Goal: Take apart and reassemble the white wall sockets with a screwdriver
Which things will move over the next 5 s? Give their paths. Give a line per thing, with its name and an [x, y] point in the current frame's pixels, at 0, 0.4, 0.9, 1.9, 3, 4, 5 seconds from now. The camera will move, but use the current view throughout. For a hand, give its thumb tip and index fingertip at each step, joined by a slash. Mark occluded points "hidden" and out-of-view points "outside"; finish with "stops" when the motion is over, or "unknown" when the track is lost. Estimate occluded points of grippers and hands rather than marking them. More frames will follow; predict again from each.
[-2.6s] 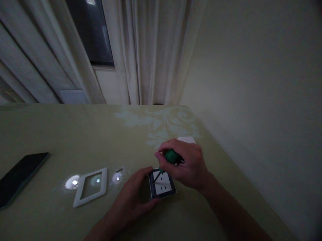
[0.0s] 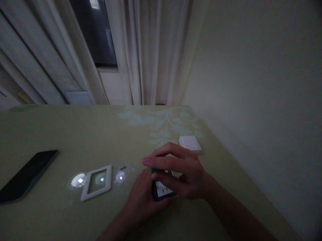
green-handled screwdriver: [155, 172] [157, 175] [156, 172] [180, 156] [185, 153] hidden [185, 180]
left hand: [169, 193]/[168, 175] [169, 194]/[168, 175] [169, 193]/[167, 173] [158, 200]/[158, 172] [154, 207]/[168, 183] [156, 207]/[159, 175] [154, 205]/[158, 171]
right hand: [156, 178]/[143, 164] [155, 179]/[145, 164] [156, 179]/[144, 164] [176, 148]/[175, 135] [184, 144]/[183, 132] [167, 216]/[166, 179] [175, 210]/[169, 174]

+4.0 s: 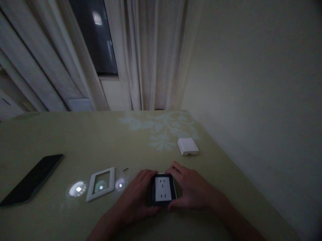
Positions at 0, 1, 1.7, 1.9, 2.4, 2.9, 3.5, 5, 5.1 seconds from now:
green-handled screwdriver: hidden [182, 173] [182, 173] [182, 173] [182, 173] [182, 173] [194, 166] [170, 157] [170, 157]
left hand: [157, 206]/[160, 175] [155, 204]/[159, 171] [161, 200]/[155, 173] [160, 197]/[160, 181] [161, 202]/[158, 178] [161, 202]/[157, 174] [161, 204]/[160, 172] [166, 206]/[163, 175] [165, 207]/[163, 175]
right hand: [168, 213]/[166, 179] [175, 207]/[168, 174] [170, 195]/[168, 174] [170, 188]/[171, 178] [171, 187]/[174, 179] [170, 188]/[174, 176] [183, 171]/[181, 162] [161, 152]/[165, 162] [161, 153]/[165, 162]

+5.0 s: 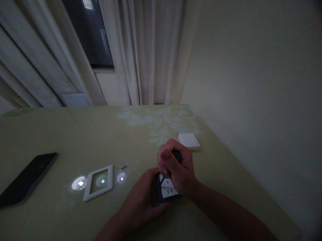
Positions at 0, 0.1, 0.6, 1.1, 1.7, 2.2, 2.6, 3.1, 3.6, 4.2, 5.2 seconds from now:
green-handled screwdriver: [173, 161] [174, 160] [173, 163] [171, 172] [171, 193] [154, 170] [155, 173] [157, 178] [167, 172] [160, 184] hidden
white wall socket with dark rim and back box: [168, 187] [168, 187] [165, 190] hidden hidden [167, 191] [166, 193] [166, 195] [166, 193] stops
right hand: [161, 152]/[166, 162] [162, 152]/[166, 162] [154, 161]/[160, 168] [147, 184]/[158, 184] [152, 198]/[155, 207] [154, 174]/[143, 184] [154, 189]/[142, 181] [165, 185]/[137, 181] [158, 187]/[152, 170] [164, 184]/[142, 178] [156, 193]/[147, 175]

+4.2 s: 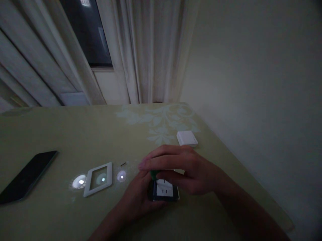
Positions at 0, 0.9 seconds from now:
right hand: [161, 177]/[138, 171] [153, 185]/[144, 169]

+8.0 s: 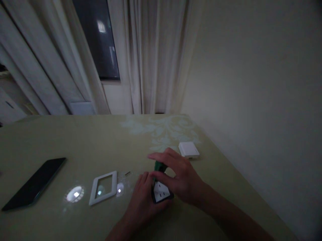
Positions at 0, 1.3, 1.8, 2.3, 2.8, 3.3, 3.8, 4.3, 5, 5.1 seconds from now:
green-handled screwdriver: [159, 168] [155, 175] [179, 172] [181, 169] [178, 170] stops
white wall socket with dark rim and back box: [162, 190] [160, 189] [160, 191] [159, 196] stops
small metal screw: [127, 173] [127, 173] [127, 173] [134, 174] [141, 175] [147, 176] [148, 179] [150, 179] [149, 176] [149, 175]
left hand: [165, 196]/[161, 179] [163, 195]/[159, 179] [162, 199]/[157, 174] [126, 176]/[132, 177] [136, 172]/[139, 168] [147, 174]/[143, 176] [147, 177]/[144, 174] [149, 177]/[146, 173] [144, 179]/[143, 177] [145, 178]/[144, 176]
right hand: [152, 177]/[146, 158] [150, 181]/[143, 163] [185, 157]/[191, 153] [188, 155]/[189, 162] [186, 156]/[189, 163] [187, 156]/[188, 162] [188, 156]/[189, 164] [188, 157]/[189, 164] [187, 158]/[192, 167] [187, 157]/[191, 167]

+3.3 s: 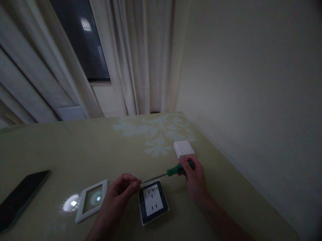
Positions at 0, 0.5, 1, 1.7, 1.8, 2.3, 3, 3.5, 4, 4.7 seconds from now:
green-handled screwdriver: [172, 172] [172, 173] [172, 173] [172, 175] [171, 174] [172, 173] [177, 176] [165, 171] [162, 173] [161, 176]
left hand: [138, 181]/[136, 183] [140, 183]/[137, 180] [141, 183]/[139, 179] [137, 186]/[136, 184] [137, 185]/[136, 183] [140, 185]/[143, 182] [156, 186]/[160, 182] [157, 190]/[159, 190] [157, 193]/[160, 194] [155, 193]/[158, 198]
right hand: [181, 157]/[183, 163] [182, 157]/[184, 164] [182, 158]/[184, 164] [181, 159]/[187, 168] [181, 159]/[186, 168] [182, 157]/[187, 165] [179, 180]/[183, 160] [157, 180]/[151, 159] [157, 182]/[148, 160] [155, 184]/[147, 164]

